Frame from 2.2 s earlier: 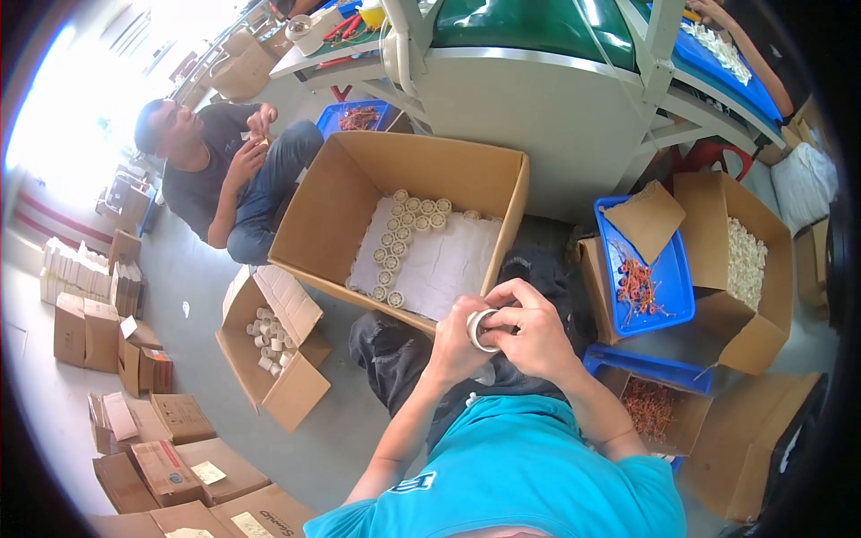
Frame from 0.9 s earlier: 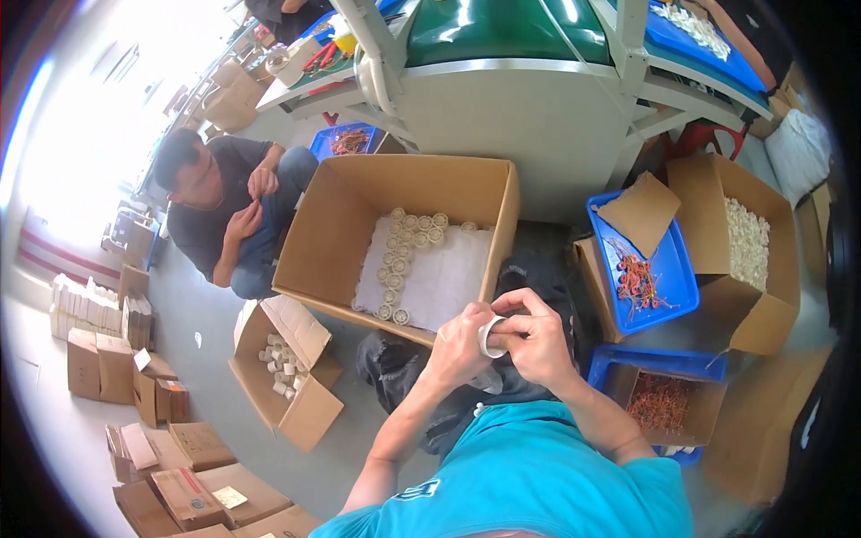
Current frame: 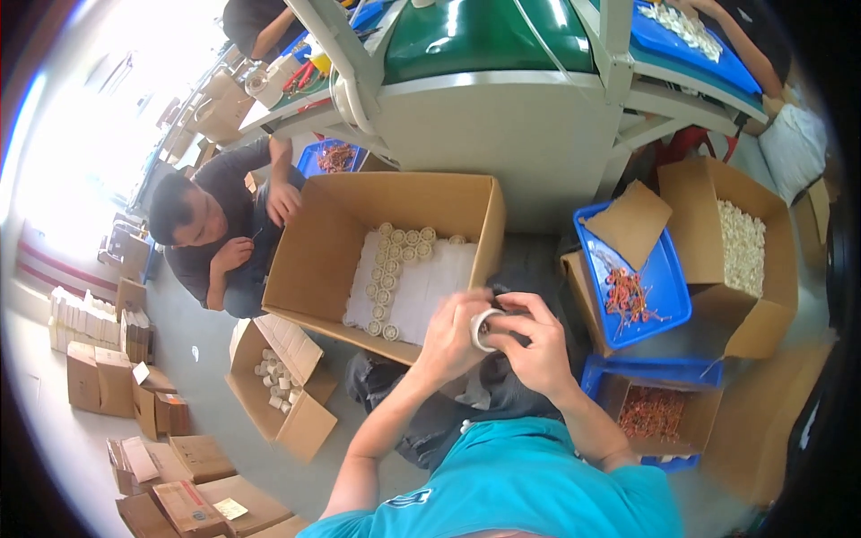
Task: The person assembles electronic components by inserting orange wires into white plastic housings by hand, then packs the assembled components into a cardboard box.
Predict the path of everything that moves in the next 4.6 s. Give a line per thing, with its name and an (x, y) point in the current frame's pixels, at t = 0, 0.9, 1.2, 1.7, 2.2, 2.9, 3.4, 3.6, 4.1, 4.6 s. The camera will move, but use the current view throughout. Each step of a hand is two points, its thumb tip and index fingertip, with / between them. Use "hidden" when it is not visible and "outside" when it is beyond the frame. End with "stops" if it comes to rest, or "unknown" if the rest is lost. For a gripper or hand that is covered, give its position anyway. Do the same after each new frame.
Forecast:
white plastic housing: (487, 330) (415, 16) stops
white plastic housing: (390, 332) (390, 332) (389, 337) (387, 342) (417, 254) (432, 396) (425, 359) (446, 366) (449, 369) (461, 373)
orange wire with connector: (486, 327) hidden hidden hidden (421, 29) hidden hidden hidden hidden hidden
orange wire with connector: hidden (637, 247) (624, 256) (649, 278) (605, 283) (423, 392) (389, 382) (332, 412) (376, 398) hidden
left hand: (497, 325)/(484, 301) (421, 52)/(386, 33) (416, 288)/(418, 278) (401, 335)/(395, 332) (418, 266)/(438, 254) (454, 429)/(460, 393) (458, 367)/(438, 330) (476, 363)/(452, 336) (477, 367)/(455, 341) (487, 365)/(474, 344)
right hand: (495, 339)/(494, 317) (644, 294)/(647, 289) (643, 296)/(646, 294) (675, 299)/(679, 291) (651, 288)/(653, 274) (495, 361)/(488, 346) (527, 323)/(528, 308) (491, 358)/(492, 345) (484, 364)/(483, 350) (471, 375)/(465, 362)

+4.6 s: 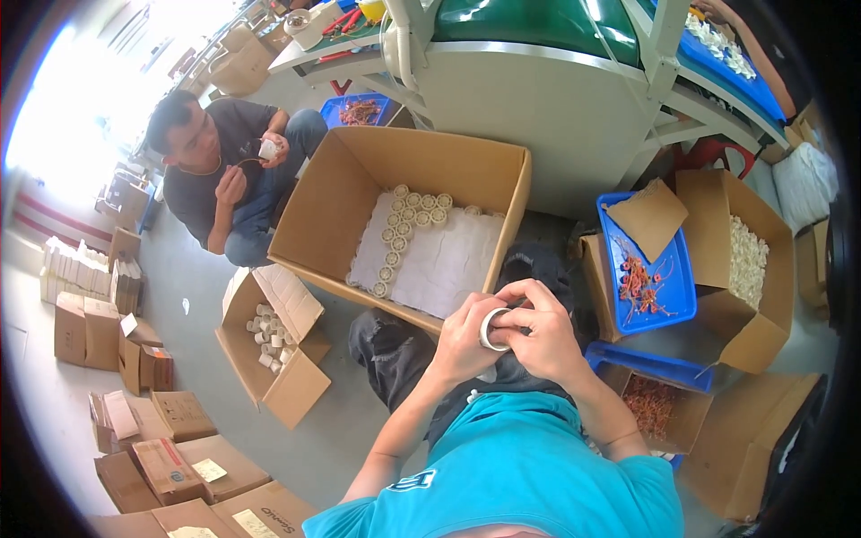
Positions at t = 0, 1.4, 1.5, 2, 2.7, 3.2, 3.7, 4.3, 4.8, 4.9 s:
white plastic housing: (495, 330) (500, 141) (495, 65) (479, 22) outside stops
white plastic housing: (381, 289) (381, 289) (381, 289) (381, 289) hidden hidden (477, 295) (470, 359) (422, 337) (414, 327)
orange wire with connector: hidden (501, 144) hidden hidden hidden outside outside outside hidden hidden
orange wire with connector: hidden hidden hidden (659, 285) hidden hidden (566, 277) (495, 348) (504, 304) (507, 299)
left hand: (511, 329)/(504, 304) (521, 165)/(502, 117) (511, 87)/(486, 47) (479, 1)/outside (385, 288)/(377, 283) (402, 260)/(393, 262) (492, 322)/(499, 274) (488, 376)/(470, 345) (456, 346)/(426, 316) (448, 341)/(412, 304)
right hand: (498, 336)/(494, 321) (601, 291)/(606, 270) (616, 294)/(621, 276) (658, 301)/(662, 296) (664, 287)/(669, 282) (689, 272)/(695, 269) (578, 287)/(579, 270) (498, 353)/(491, 337) (524, 310)/(520, 295) (529, 305)/(525, 289)

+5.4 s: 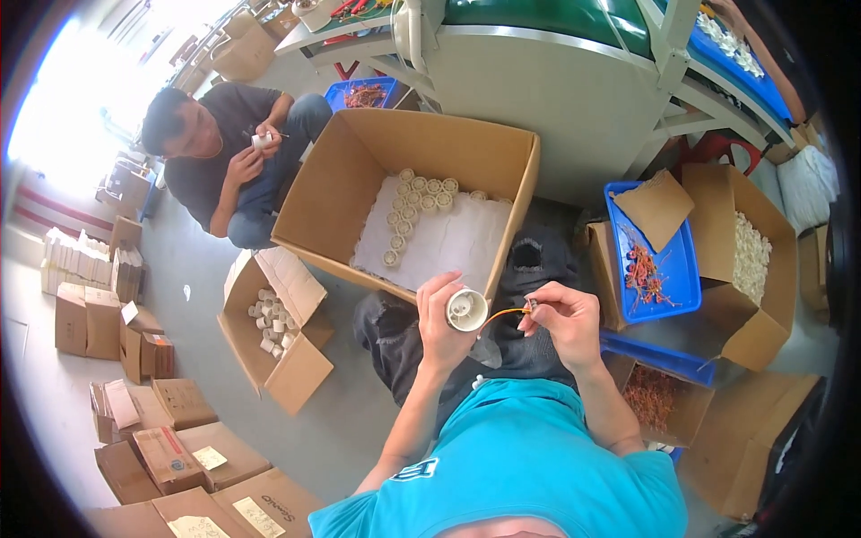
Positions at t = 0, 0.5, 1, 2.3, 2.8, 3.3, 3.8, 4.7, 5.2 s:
white plastic housing: (465, 309) (476, 317) (474, 319) (499, 319) (493, 320) (492, 313) (477, 206) (472, 24) outside
orange wire with connector: (506, 312) (501, 311) (503, 316) hidden hidden hidden (470, 212) (477, 40) outside
left hand: (485, 303)/(461, 285) (500, 315)/(473, 296) (500, 323)/(476, 299) (506, 319)/(497, 296) (508, 322)/(500, 300) (500, 313)/(490, 290) (495, 220)/(479, 184) (498, 38)/(491, 20) (440, 221)/(436, 201)
right hand: (531, 309)/(527, 299) (523, 318)/(525, 304) (514, 326)/(520, 310) (502, 320)/(496, 310) (496, 321)/(490, 313) (496, 315)/(489, 304) (590, 269)/(594, 252) (675, 283)/(681, 274) (698, 284)/(701, 274)

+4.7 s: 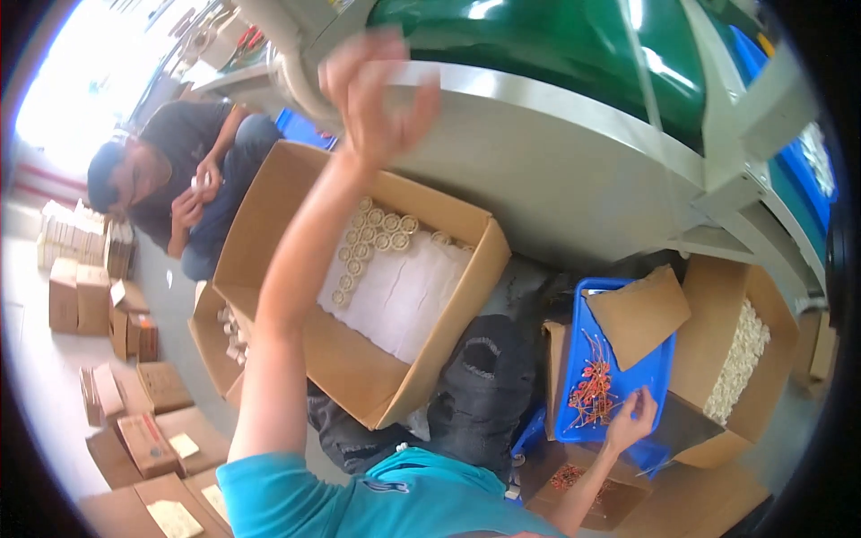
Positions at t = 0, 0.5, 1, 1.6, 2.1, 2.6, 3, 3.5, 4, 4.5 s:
white plastic housing: (369, 72) outside stops
white plastic housing: (400, 241) hidden hidden (376, 422) (374, 451) (389, 410) (393, 413) (413, 420) (407, 400) (427, 424)
orange wire with connector: (383, 94) outside outside hidden hidden hidden hidden hidden hidden hidden
orange wire with connector: (638, 397) (645, 405) (653, 414) (424, 409) (418, 441) (403, 457) (400, 456) hidden hidden hidden
left hand: (428, 80)/(401, 60) (392, 257)/(390, 235) (408, 255)/(400, 238) (393, 455)/(392, 412) (378, 483)/(386, 438) (406, 424)/(380, 410) (403, 420)/(378, 412) (414, 429)/(403, 421) (421, 424)/(414, 414) (437, 444)/(430, 435)
right hand: (631, 396)/(641, 386) (653, 412)/(661, 399) (653, 426)/(662, 414) (466, 424)/(461, 402) (434, 438)/(429, 430) (430, 461)/(428, 453) (417, 460)/(416, 451) (402, 449)/(397, 440) (399, 440)/(402, 432) (417, 454)/(415, 447)

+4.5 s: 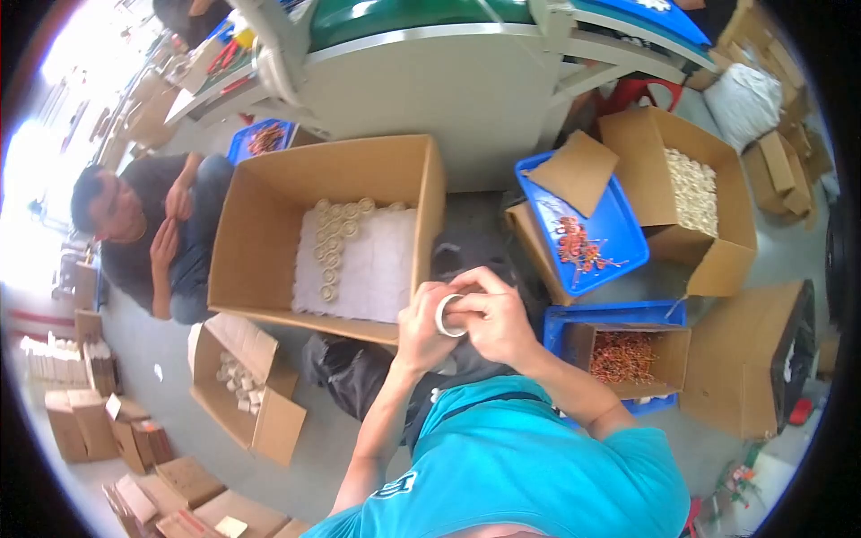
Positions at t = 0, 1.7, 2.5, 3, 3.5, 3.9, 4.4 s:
white plastic housing: (451, 315) (430, 319) (410, 279) (319, 19) (326, 7) outside outside
orange wire with connector: hidden hidden (404, 282) hidden hidden hidden (341, 13)
orange wire with connector: hidden hidden hidden (579, 251) (615, 233) (624, 234) (597, 228)
left hand: (467, 313)/(455, 290) (441, 309)/(428, 290) (426, 279)/(408, 249) (347, 17)/(309, 1) (349, 79)/(319, 75) (331, 280)/(319, 269) (322, 275)/(310, 275)
right hand: (454, 320)/(448, 309) (430, 321)/(425, 312) (479, 275)/(475, 256) (581, 252)/(586, 250) (615, 243)/(617, 234) (634, 244)/(634, 238) (615, 245)/(616, 238)

